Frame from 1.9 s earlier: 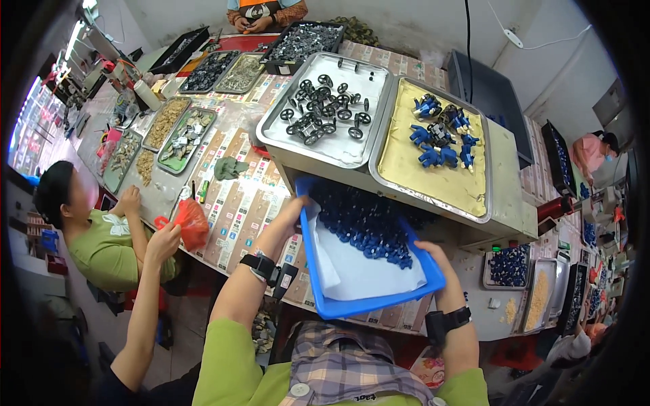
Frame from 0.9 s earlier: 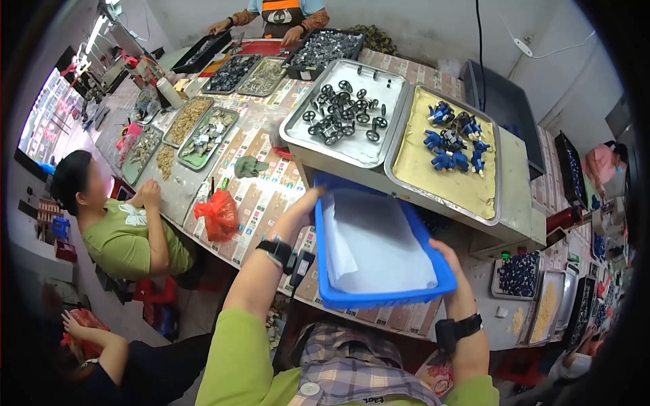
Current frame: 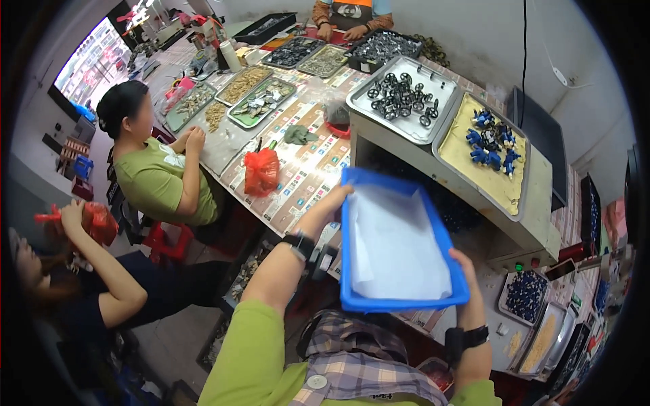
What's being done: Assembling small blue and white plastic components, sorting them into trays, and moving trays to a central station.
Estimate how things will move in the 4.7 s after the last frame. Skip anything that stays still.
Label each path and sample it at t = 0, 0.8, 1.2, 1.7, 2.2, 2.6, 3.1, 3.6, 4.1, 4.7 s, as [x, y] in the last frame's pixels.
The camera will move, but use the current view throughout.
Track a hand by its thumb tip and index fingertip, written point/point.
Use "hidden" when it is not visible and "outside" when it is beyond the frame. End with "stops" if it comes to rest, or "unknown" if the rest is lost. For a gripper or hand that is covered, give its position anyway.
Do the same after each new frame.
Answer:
blue plastic tray with white paper liner: [398, 244] [322, 268] [332, 264] [345, 259] [347, 259] [345, 259] [287, 295] [318, 285] [368, 284] [335, 265]
batch of dark blue plastic parts: [442, 203] [415, 185] [409, 176] [409, 174] [433, 192] stops
left hand: [348, 192]/[350, 190] [274, 269]/[267, 255] [286, 274]/[279, 263] [299, 266]/[288, 256] [331, 283]/[318, 274] [315, 296]/[312, 286] [258, 326]/[254, 312] [285, 311]/[284, 297] [346, 324]/[334, 313] [315, 297]/[310, 286]
right hand: [448, 252]/[431, 249] [414, 200]/[424, 185] [396, 158]/[415, 145] [411, 158]/[423, 146] [418, 185]/[417, 191] [408, 195]/[420, 213] [572, 366]/[574, 361] [518, 351]/[518, 343] [509, 313]/[507, 309] [512, 312]/[512, 312]

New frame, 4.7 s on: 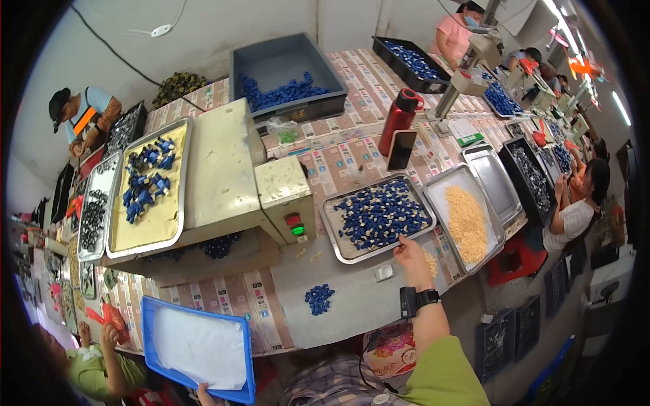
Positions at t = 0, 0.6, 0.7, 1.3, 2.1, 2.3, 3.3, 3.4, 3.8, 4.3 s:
blue plastic tray with white paper liner: [198, 349] [227, 351] [232, 354] [234, 382] [235, 379] [235, 381] [229, 368] [229, 369] [229, 371] [225, 374]
shallow metal tray: [378, 216] [357, 308] [316, 346] outside outside outside [403, 293] [405, 260] [385, 237] [373, 255]
batch of blue-and-white plastic parts: [380, 214] [369, 290] [332, 324] [233, 396] [223, 401] [222, 402] [227, 378] [227, 381] [223, 389] [216, 394]
left hand: [203, 383]/[202, 375] [219, 382]/[212, 371] [222, 383]/[215, 370] [231, 403]/[221, 385] [233, 399]/[222, 384] [232, 400]/[219, 385] [227, 401]/[225, 390] [226, 403]/[224, 396] [234, 405]/[223, 392] [234, 405]/[223, 394]
right hand: [400, 236]/[401, 235] [432, 282]/[428, 266] [406, 301]/[398, 284] [252, 357]/[255, 354] [180, 380]/[178, 369] [178, 392]/[173, 385] [447, 262]/[444, 254] [439, 242]/[436, 235] [426, 218]/[422, 219] [399, 182]/[397, 182]

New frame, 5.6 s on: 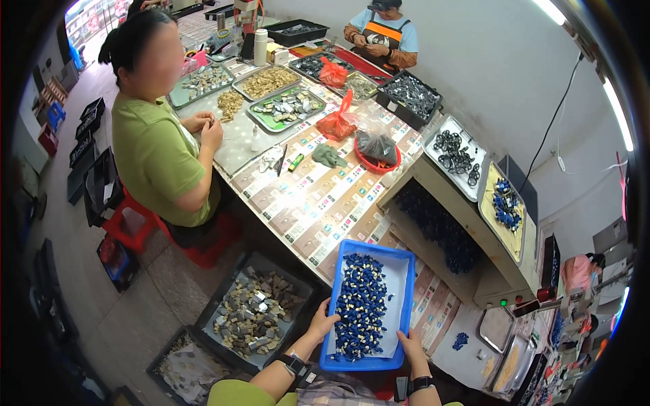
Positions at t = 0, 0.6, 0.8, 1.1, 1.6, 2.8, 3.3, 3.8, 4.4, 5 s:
blue plastic tray with white paper liner: [370, 306] [361, 302] [371, 299] [382, 291] [382, 305] [383, 307] [382, 300] [379, 305] [385, 295] [368, 368]
knotted red plastic bag: [336, 124] [336, 124] [336, 124] [336, 124] [331, 126] [325, 112] [326, 122] stops
batch of blue-and-white plastic parts: [361, 307] [354, 303] [364, 302] [377, 295] [378, 307] [387, 311] [381, 304] [376, 307] [377, 300] [361, 370]
left hand: [340, 317]/[332, 299] [333, 314]/[328, 302] [352, 321]/[342, 310] [339, 276]/[337, 279] [352, 144]/[351, 141] [327, 110]/[326, 105] [336, 131]/[338, 120] [310, 144]/[310, 137] [324, 327]/[317, 317] [333, 395]/[331, 365]
right hand: [397, 332]/[400, 329] [395, 320]/[398, 315] [409, 304]/[412, 301] [422, 289]/[425, 287] [429, 311]/[435, 306] [431, 325]/[434, 316] [429, 311]/[434, 306] [425, 306]/[429, 301] [423, 305]/[425, 304] [395, 395]/[396, 393]

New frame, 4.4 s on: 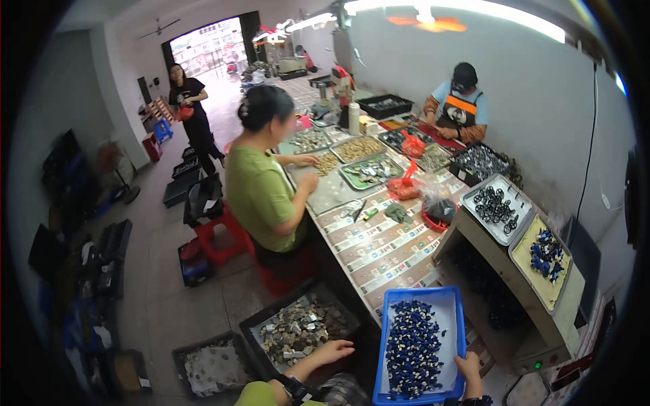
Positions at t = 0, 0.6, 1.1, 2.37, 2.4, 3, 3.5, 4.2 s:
blue plastic tray with white paper liner: [421, 345] [376, 403] outside outside outside outside outside outside
batch of blue-and-white plastic parts: [412, 347] [369, 403] outside outside outside outside outside outside
left hand: [351, 349]/[350, 343] outside/[342, 383] outside outside outside outside outside outside
right hand: [454, 358]/[457, 359] outside outside outside outside unknown

